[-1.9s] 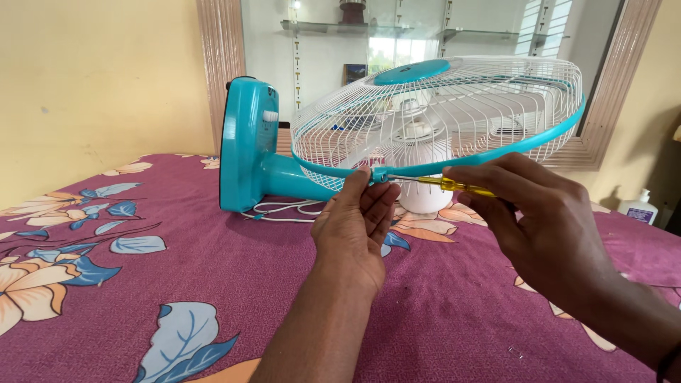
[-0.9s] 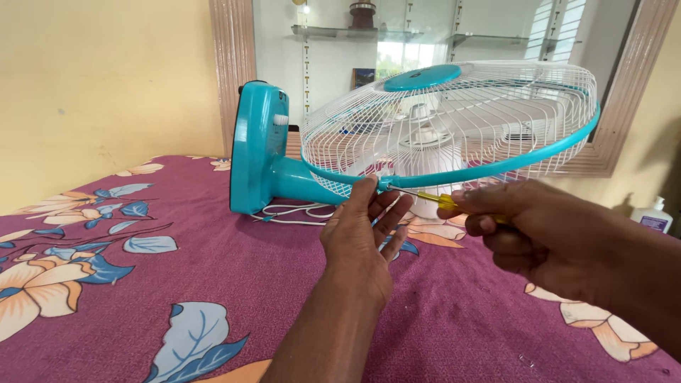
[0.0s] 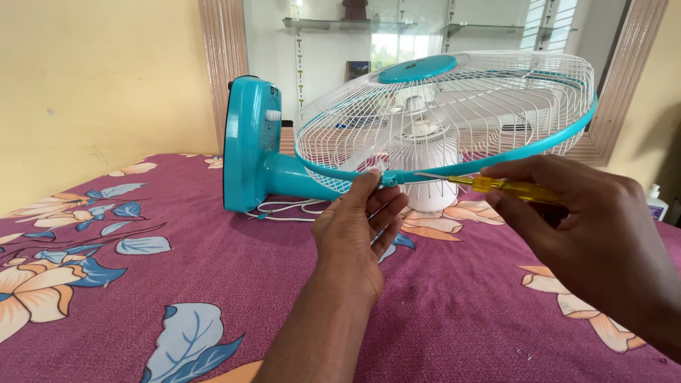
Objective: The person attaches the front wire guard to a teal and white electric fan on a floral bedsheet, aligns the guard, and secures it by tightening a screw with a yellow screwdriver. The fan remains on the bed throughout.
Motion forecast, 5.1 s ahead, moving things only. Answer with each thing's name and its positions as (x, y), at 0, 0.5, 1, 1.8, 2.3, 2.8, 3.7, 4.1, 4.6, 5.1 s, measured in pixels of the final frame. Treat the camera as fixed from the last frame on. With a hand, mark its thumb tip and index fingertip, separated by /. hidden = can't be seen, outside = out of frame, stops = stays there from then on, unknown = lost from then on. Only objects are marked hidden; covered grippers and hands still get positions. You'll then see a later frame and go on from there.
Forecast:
yellow screwdriver: (487, 185) (473, 188) (466, 189) (455, 182) (453, 189) (453, 211) (471, 185) (468, 185) (460, 185) (452, 186)
right hand: (492, 199)/(489, 171) (484, 208)/(473, 181) (478, 206)/(466, 178) (460, 180)/(461, 182) (462, 168)/(463, 199) (473, 196)/(471, 219) (483, 203)/(477, 178) (479, 204)/(470, 177) (472, 188)/(470, 185) (462, 167)/(461, 200)

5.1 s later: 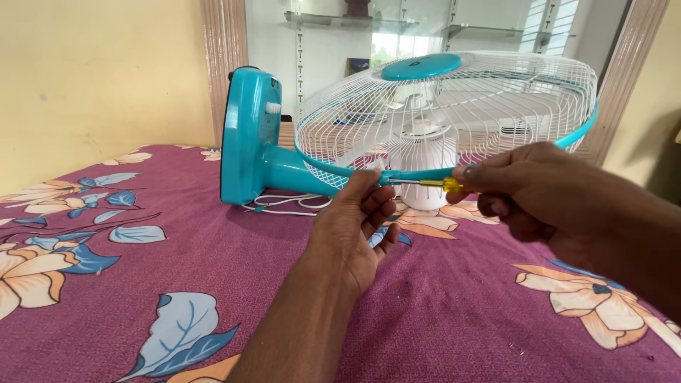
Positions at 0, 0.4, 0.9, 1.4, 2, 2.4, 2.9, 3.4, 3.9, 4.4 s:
yellow screwdriver: (451, 185) (449, 210) (475, 192) (470, 185) (469, 185) (464, 186) (456, 199) (449, 215) (492, 192) (482, 186)
right hand: (461, 166)/(459, 199) (467, 197)/(451, 223) (496, 199)/(496, 220) (472, 198)/(471, 179) (478, 197)/(469, 178) (472, 184)/(472, 189) (463, 180)/(459, 217) (469, 205)/(449, 230) (502, 205)/(497, 199) (483, 201)/(483, 182)

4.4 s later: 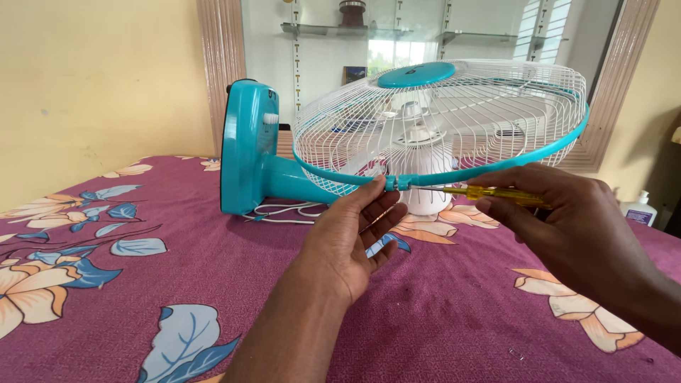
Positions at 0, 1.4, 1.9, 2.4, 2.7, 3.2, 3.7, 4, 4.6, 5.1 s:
yellow screwdriver: (478, 193) (461, 199) (464, 218) (504, 194) (493, 197) (481, 195) (478, 196) (475, 196) (465, 193) (462, 211)
left hand: (381, 180)/(384, 191) (381, 182)/(390, 201) (385, 182)/(396, 202) (389, 179)/(400, 201) (390, 179)/(401, 200) (390, 179)/(399, 199) (390, 179)/(399, 199) stops
right hand: (479, 208)/(479, 188) (467, 181)/(464, 215) (484, 212)/(470, 230) (520, 196)/(515, 197) (503, 210)/(503, 201) (491, 210)/(483, 191) (486, 211)/(479, 191) (487, 212)/(481, 191) (475, 194)/(477, 204) (478, 199)/(463, 225)

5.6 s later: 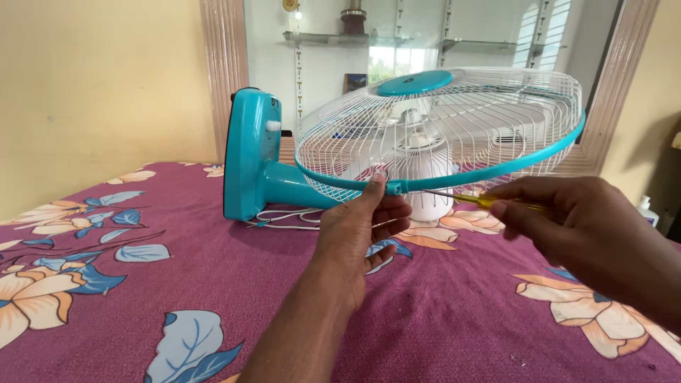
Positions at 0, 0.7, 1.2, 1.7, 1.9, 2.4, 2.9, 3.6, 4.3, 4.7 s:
yellow screwdriver: (488, 202) (467, 196) (460, 200) (447, 193) (447, 199) (450, 204) (452, 216) (466, 201) (454, 198) (453, 208)
left hand: (380, 177)/(397, 205) (383, 178)/(382, 203) (380, 178)/(369, 195) (378, 172)/(377, 181) (379, 173)/(370, 178) (376, 170)/(373, 177) (378, 170)/(375, 176) (378, 169)/(380, 178) (379, 168)/(378, 175) (377, 168)/(374, 178)
right hand: (500, 213)/(498, 211) (472, 210)/(463, 186) (461, 210)/(464, 189) (454, 204)/(450, 196) (456, 209)/(463, 211) (460, 201)/(466, 217) (472, 202)/(459, 227) (473, 215)/(476, 198) (460, 204)/(455, 201) (467, 198)/(471, 230)

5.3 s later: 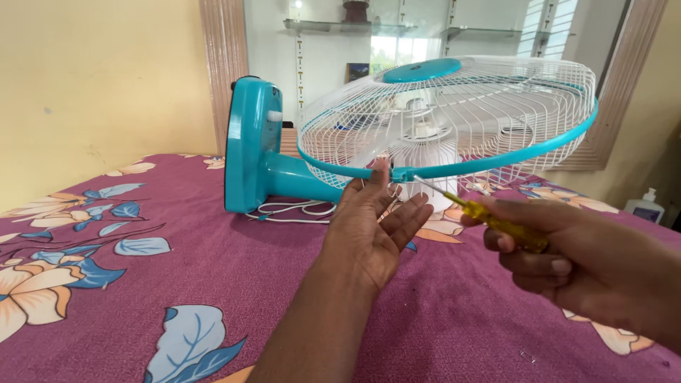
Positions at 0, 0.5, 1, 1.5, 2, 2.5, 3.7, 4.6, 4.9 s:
yellow screwdriver: (478, 213) (481, 191) (470, 188) (466, 183) (468, 182) (466, 185) (451, 191) (470, 180) (456, 188)
left hand: (384, 160)/(381, 170) (382, 157)/(371, 174) (381, 161)/(374, 173) (381, 156)/(373, 174) (383, 161)/(376, 175) (383, 160)/(376, 174) (377, 162)/(365, 176) (378, 159)/(373, 193) (377, 165)/(369, 188)
right hand: (495, 198)/(486, 223) (488, 201)/(486, 194) (470, 199)/(470, 182) (478, 189)/(474, 183) (475, 189)/(476, 180) (472, 193)/(473, 183) (462, 176)/(460, 201) (471, 193)/(474, 176) (458, 199)/(456, 181)

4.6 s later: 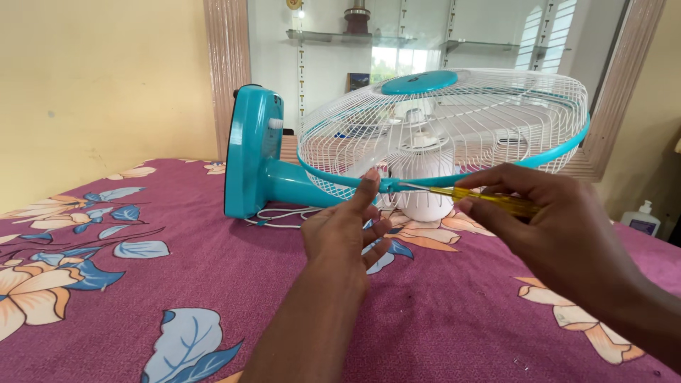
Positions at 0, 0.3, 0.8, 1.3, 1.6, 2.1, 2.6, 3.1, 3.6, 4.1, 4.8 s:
yellow screwdriver: (466, 196) (452, 203) (442, 209) (426, 207) (419, 215) (416, 221) (437, 209) (444, 213) (442, 213) (439, 208) (434, 204)
left hand: (378, 173)/(372, 205) (376, 179)/(368, 200) (371, 184)/(367, 194) (360, 187)/(370, 195) (356, 190)/(364, 197) (353, 187)/(361, 198) (352, 187)/(360, 197) (355, 178)/(368, 193) (349, 188)/(365, 198) (370, 181)/(362, 194) (366, 182)/(364, 206)
right hand: (466, 208)/(469, 192) (454, 213)/(452, 196) (443, 208)/(437, 204) (431, 198)/(437, 227) (426, 199)/(427, 222) (435, 210)/(413, 227) (436, 215)/(435, 200) (447, 218)/(448, 208) (445, 217)/(442, 212) (441, 213)/(446, 211) (439, 214)/(441, 208)

